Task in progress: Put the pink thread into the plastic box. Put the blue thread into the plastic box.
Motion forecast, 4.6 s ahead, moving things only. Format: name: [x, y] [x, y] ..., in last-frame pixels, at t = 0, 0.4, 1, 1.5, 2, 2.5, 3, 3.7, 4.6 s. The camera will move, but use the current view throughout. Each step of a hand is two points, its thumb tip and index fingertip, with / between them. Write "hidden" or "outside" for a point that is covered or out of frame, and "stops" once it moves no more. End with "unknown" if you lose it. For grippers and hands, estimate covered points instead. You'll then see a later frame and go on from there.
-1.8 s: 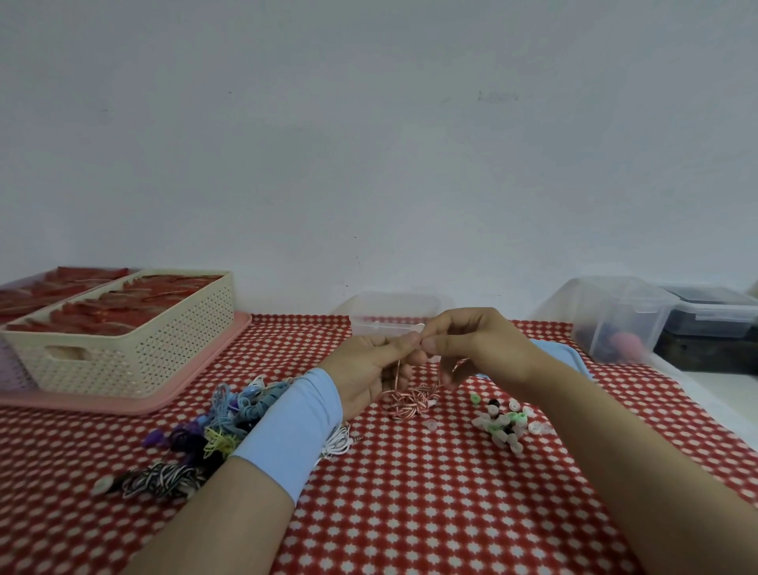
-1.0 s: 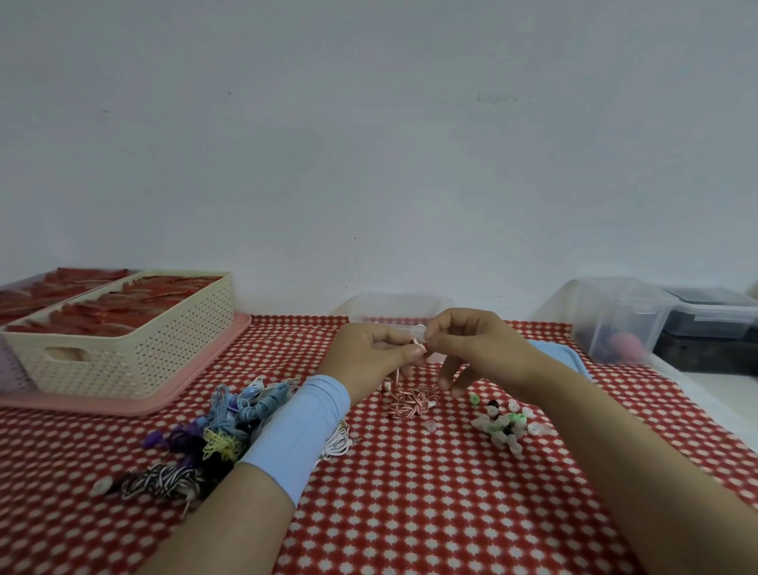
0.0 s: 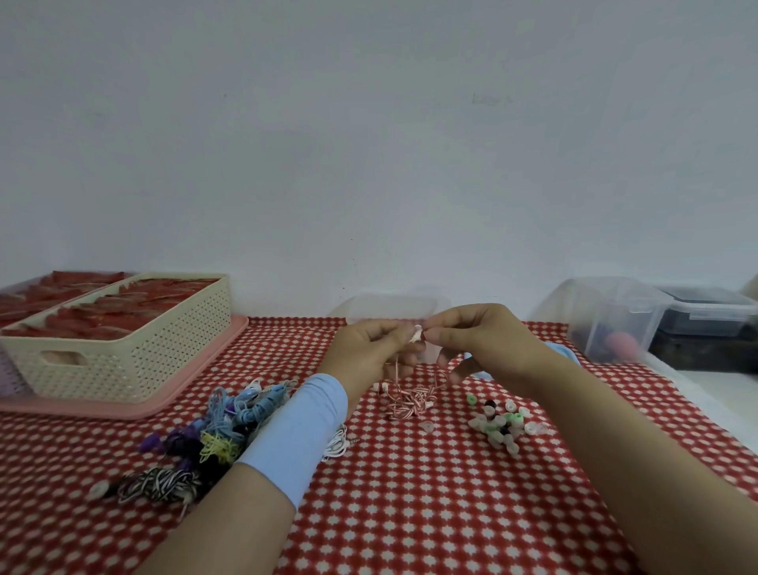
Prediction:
pink coiled earphone cord (pink thread): [407, 402] [408, 403] [408, 402] [396, 393] [394, 265] [398, 321] stops
blue coiled earphone cord (blue thread): [259, 403] [259, 403] [259, 403] [259, 403] [259, 403] [259, 403] [259, 403] [255, 308] [418, 391]
left hand: [414, 330]/[420, 330] [417, 349]/[424, 347] [409, 342]/[418, 334] [380, 354]/[374, 349] [375, 267]/[375, 261] [353, 304]/[360, 293] [291, 375]/[285, 381] [257, 286]/[272, 294] [403, 363]/[401, 373]
right hand: [429, 337]/[422, 336] [428, 343]/[419, 341] [422, 329]/[415, 328] [413, 396]/[402, 383] [407, 273]/[408, 272] [395, 305]/[386, 299] [297, 390]/[287, 378] [268, 337]/[257, 319] [455, 367]/[444, 364]

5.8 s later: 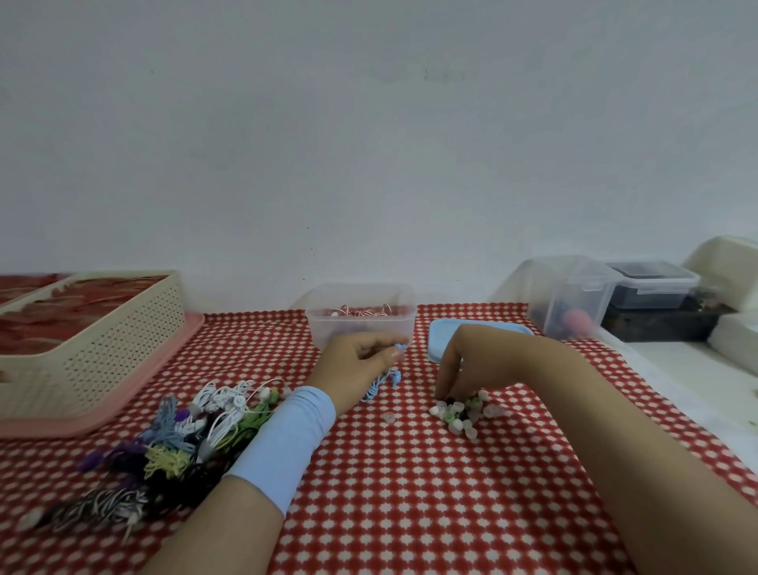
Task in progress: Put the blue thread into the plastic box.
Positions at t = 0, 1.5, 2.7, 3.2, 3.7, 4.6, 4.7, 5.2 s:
blue coiled earphone cord (blue thread): [381, 381] [376, 386] [389, 390] [386, 394] [385, 403] [369, 417] [368, 416] [368, 408]
translucent silicone ear tip: hidden [397, 327] [400, 334] [402, 339] [407, 350] [394, 412] [393, 415] hidden
left hand: [399, 348]/[410, 335] [389, 332]/[400, 336] [395, 340]/[400, 333] [400, 342]/[407, 341] [399, 356]/[402, 352] [399, 394]/[397, 396] [391, 387]/[389, 392] [375, 364]/[387, 347]
right hand: [446, 392]/[430, 395] [399, 330]/[389, 330] [403, 324]/[396, 336] [404, 341]/[395, 344] [409, 345]/[409, 352] [410, 378]/[403, 377] [415, 378]/[403, 378] [409, 383]/[397, 379]

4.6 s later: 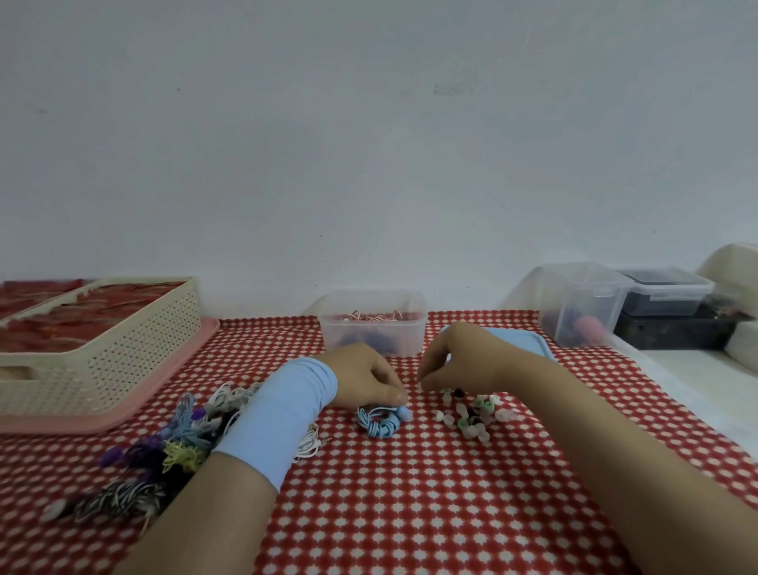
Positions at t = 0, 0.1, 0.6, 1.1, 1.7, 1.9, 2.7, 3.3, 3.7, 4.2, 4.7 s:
blue coiled earphone cord (blue thread): [380, 420] [379, 418] [379, 411] [383, 405] [385, 405] [387, 406] [388, 404] stops
left hand: [410, 396]/[408, 399] [402, 389]/[400, 395] [387, 367]/[398, 350] [399, 366]/[409, 357] [406, 359]/[416, 352] [409, 363]/[418, 355] [404, 353]/[409, 345] [406, 350]/[411, 347] [408, 356]/[414, 352] [407, 358]/[412, 350] [411, 356]/[408, 341]
right hand: [421, 381]/[414, 380] [426, 381]/[414, 381] [420, 386]/[408, 382] [461, 408]/[443, 407] [480, 411]/[463, 406] [478, 422]/[464, 414] [414, 344]/[408, 350] [413, 339]/[405, 347] [414, 346]/[404, 352] [417, 349]/[409, 353] [411, 343]/[407, 343]

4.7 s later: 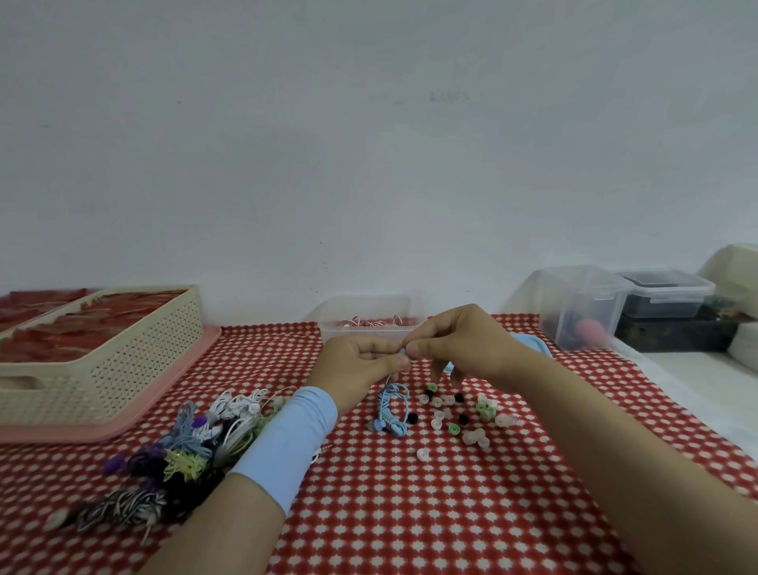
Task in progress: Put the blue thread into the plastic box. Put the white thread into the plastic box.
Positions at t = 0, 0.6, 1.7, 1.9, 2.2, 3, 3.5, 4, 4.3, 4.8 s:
blue coiled earphone cord (blue thread): [392, 410] [389, 408] [394, 410] [393, 410] [401, 400] [409, 302] [395, 314] stops
translucent silicone ear tip: [405, 352] [404, 355] [408, 352] [406, 353] [403, 333] [363, 281] hidden hidden hidden hidden
left hand: [410, 361]/[406, 347] [407, 366]/[402, 352] [413, 363]/[416, 353] [409, 363]/[414, 357] [402, 343]/[407, 335] [365, 285]/[367, 275] [362, 304]/[368, 293] [336, 307]/[350, 295] [289, 363]/[297, 360] [239, 407]/[264, 387]
right hand: [409, 349]/[406, 349] [406, 358]/[403, 356] [411, 351]/[397, 354] [409, 354]/[397, 357] [411, 329]/[400, 334] [393, 313]/[401, 303] [398, 307]/[390, 287] [385, 295]/[370, 299] [308, 368]/[294, 371] [301, 382]/[280, 383]

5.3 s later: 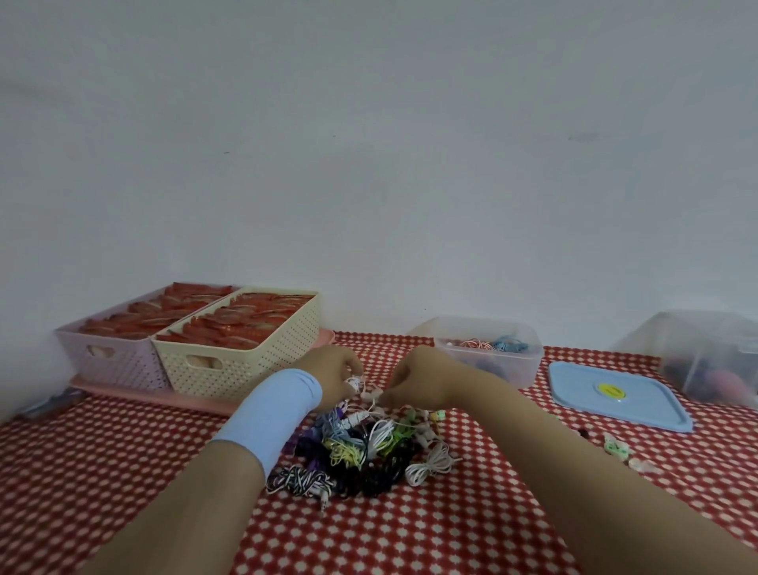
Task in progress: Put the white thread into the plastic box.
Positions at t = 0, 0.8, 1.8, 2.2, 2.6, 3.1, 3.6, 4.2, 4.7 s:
white coiled earphone cord (white thread): [359, 387] [487, 368] [498, 440] [508, 429] [516, 427] [519, 430] [519, 432] [522, 435] [523, 428]
left hand: [354, 386]/[364, 372] [483, 388]/[489, 360] [528, 418]/[528, 419] [529, 393]/[530, 393] [519, 384]/[525, 380] [521, 386]/[530, 384] [524, 389]/[535, 387] [526, 392]/[540, 386] [524, 386]/[536, 386]
right hand: [377, 398]/[388, 403] [500, 371]/[497, 380] [544, 423]/[532, 418] [543, 399]/[540, 401] [543, 388]/[537, 390] [541, 383]/[527, 383] [540, 390]/[518, 386] [543, 393]/[521, 389] [540, 383]/[526, 378]

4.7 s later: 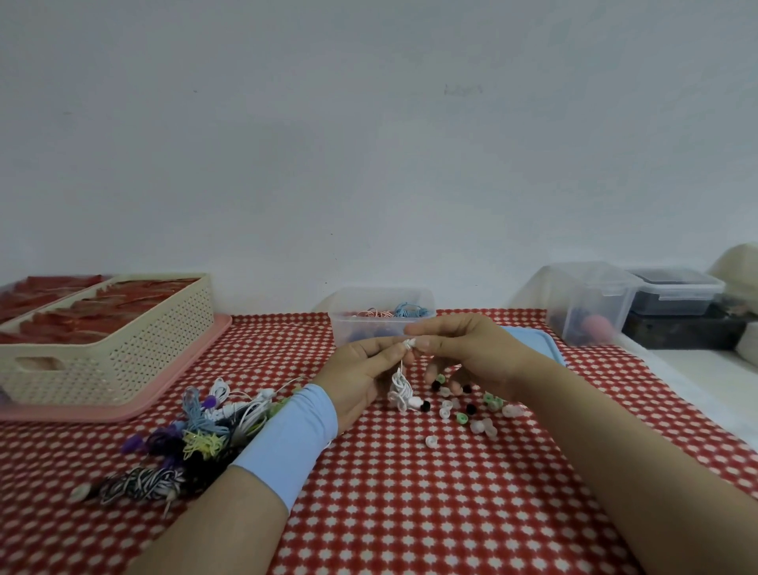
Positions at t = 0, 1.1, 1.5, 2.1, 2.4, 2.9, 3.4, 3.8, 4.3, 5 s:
white coiled earphone cord (white thread): [402, 390] [400, 384] [400, 387] [393, 398] [397, 399] [402, 394] [402, 393] [406, 398] [404, 401] [383, 395]
translucent silicone ear tip: [412, 343] [413, 340] [413, 344] [414, 352] [414, 354] [411, 347] [414, 345] [418, 352] [412, 353] [381, 379]
left hand: [404, 348]/[417, 347] [405, 345]/[407, 339] [407, 349]/[411, 342] [409, 354]/[418, 352] [408, 358]/[419, 354] [408, 353]/[415, 349] [406, 351]/[413, 354] [411, 358]/[419, 357] [406, 359]/[418, 358] [377, 352]/[373, 369]
right hand: [416, 343]/[404, 340] [418, 345]/[409, 339] [415, 349]/[408, 347] [418, 356]/[405, 355] [417, 356]/[404, 358] [414, 347]/[406, 345] [412, 354]/[408, 342] [420, 351]/[407, 356] [412, 349]/[403, 358] [443, 406]/[433, 401]

